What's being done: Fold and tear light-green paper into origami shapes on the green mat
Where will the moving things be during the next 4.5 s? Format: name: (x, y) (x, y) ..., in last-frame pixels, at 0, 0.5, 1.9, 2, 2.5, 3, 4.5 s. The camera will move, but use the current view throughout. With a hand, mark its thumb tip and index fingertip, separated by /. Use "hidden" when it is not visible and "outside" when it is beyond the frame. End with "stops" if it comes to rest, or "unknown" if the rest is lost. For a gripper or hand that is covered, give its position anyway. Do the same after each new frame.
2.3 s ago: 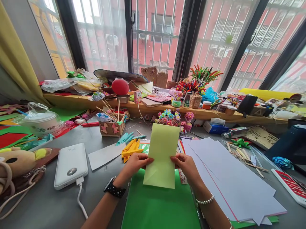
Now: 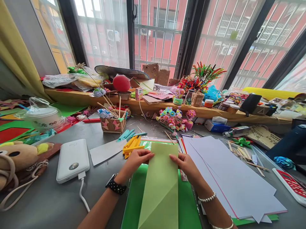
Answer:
light-green paper sheet: (162, 183) (168, 189) (169, 193) (168, 193) (159, 169) (157, 157) (168, 165)
left hand: (155, 154)/(155, 157) (155, 155)/(153, 158) (157, 161)/(155, 165) (158, 161)/(157, 165) (146, 149)/(147, 150) (141, 143)/(140, 145) (149, 151)/(149, 154)

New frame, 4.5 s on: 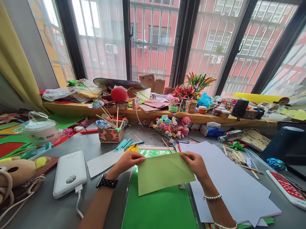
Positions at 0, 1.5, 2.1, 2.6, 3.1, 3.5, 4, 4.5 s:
light-green paper sheet: (165, 172) (155, 190) (170, 165) (155, 189) (153, 178) (154, 183) (158, 193) (156, 195)
left hand: (146, 159)/(147, 163) (155, 166)/(154, 170) (138, 154)/(137, 159) (158, 164)/(155, 171) (152, 156)/(150, 164) (156, 163)/(153, 169) (162, 170)/(162, 171) (155, 157)/(156, 158)
right hand: (181, 154)/(179, 156) (172, 160)/(170, 163) (187, 152)/(185, 153) (175, 157)/(173, 160) (176, 155)/(174, 159) (177, 155)/(175, 158) (173, 157)/(171, 160) (171, 159)/(168, 162)

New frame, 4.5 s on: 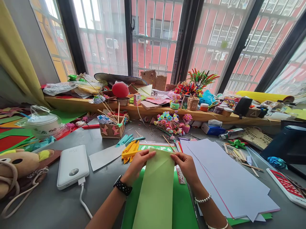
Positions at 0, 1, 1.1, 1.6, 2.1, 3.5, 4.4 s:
light-green paper sheet: (157, 190) (160, 190) (160, 190) (164, 187) (164, 184) (164, 180) (164, 159)
left hand: (156, 152)/(157, 154) (156, 154)/(157, 154) (159, 157)/(161, 158) (162, 162)/(160, 166) (161, 165)/(160, 168) (160, 164)/(156, 168) (163, 160)/(156, 144)
right hand: (172, 155)/(169, 158) (172, 155)/(170, 158) (171, 156)/(170, 158) (177, 152)/(174, 154) (179, 150)/(177, 152) (178, 151)/(176, 152) (170, 157)/(172, 162)

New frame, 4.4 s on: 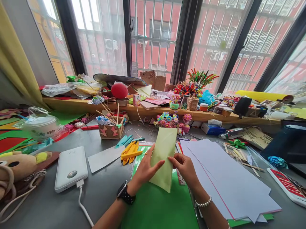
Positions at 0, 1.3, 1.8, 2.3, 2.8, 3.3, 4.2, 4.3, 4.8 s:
light-green paper sheet: (164, 159) (163, 155) (163, 157) (165, 158) (165, 153) (159, 147) (160, 152) (161, 151) (163, 145)
right hand: (169, 157)/(172, 163) (189, 150)/(179, 152) (173, 154)/(169, 156) (179, 151)/(176, 156) (171, 160)/(165, 158) (180, 153)/(174, 149) (172, 158)/(166, 156) (175, 157)/(170, 154) (185, 151)/(180, 147)

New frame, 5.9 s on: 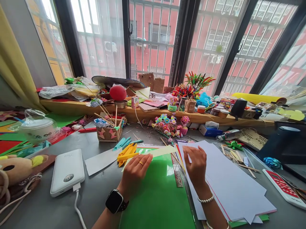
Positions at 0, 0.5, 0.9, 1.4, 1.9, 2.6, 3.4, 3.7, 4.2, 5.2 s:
light-green paper sheet: (154, 153) (156, 152) (159, 148) (157, 153) (156, 150) (155, 152) (164, 148) (169, 149) (160, 160) (155, 168)
left hand: (148, 161)/(154, 157) (147, 161)/(153, 157) (141, 156)/(147, 151) (150, 162)/(157, 157) (144, 158)/(149, 153) (144, 159)/(150, 154) (134, 153)/(139, 145) (144, 153)/(145, 147) (151, 159)/(153, 159) (150, 159)/(147, 164)
right hand: (183, 153)/(181, 148) (175, 157)/(169, 155) (180, 154)/(176, 151) (172, 160)/(167, 156) (186, 152)/(183, 146) (173, 158)/(168, 156) (180, 155)/(176, 152) (182, 151)/(180, 150) (172, 155)/(169, 156) (163, 163)/(154, 161)

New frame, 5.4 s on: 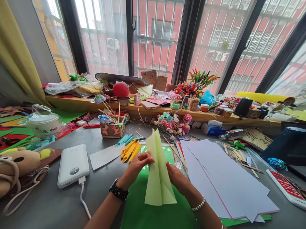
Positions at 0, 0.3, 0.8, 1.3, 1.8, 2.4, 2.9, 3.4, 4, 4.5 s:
light-green paper sheet: (159, 170) (161, 167) (163, 149) (163, 142) (170, 125) (177, 133) (179, 136) stops
left hand: (154, 158)/(151, 164) (153, 157)/(149, 163) (142, 143)/(137, 134) (157, 122)/(156, 122) (166, 122)/(166, 120) (171, 129)/(171, 126) (172, 131)/(173, 127) (172, 133)/(174, 129) stops
right hand: (167, 160)/(152, 164) (168, 161)/(161, 157) (180, 150)/(177, 151) (181, 141)/(180, 137) (173, 123)/(171, 119) (177, 127)/(172, 125) (177, 129)/(172, 127) (178, 129)/(172, 128) stops

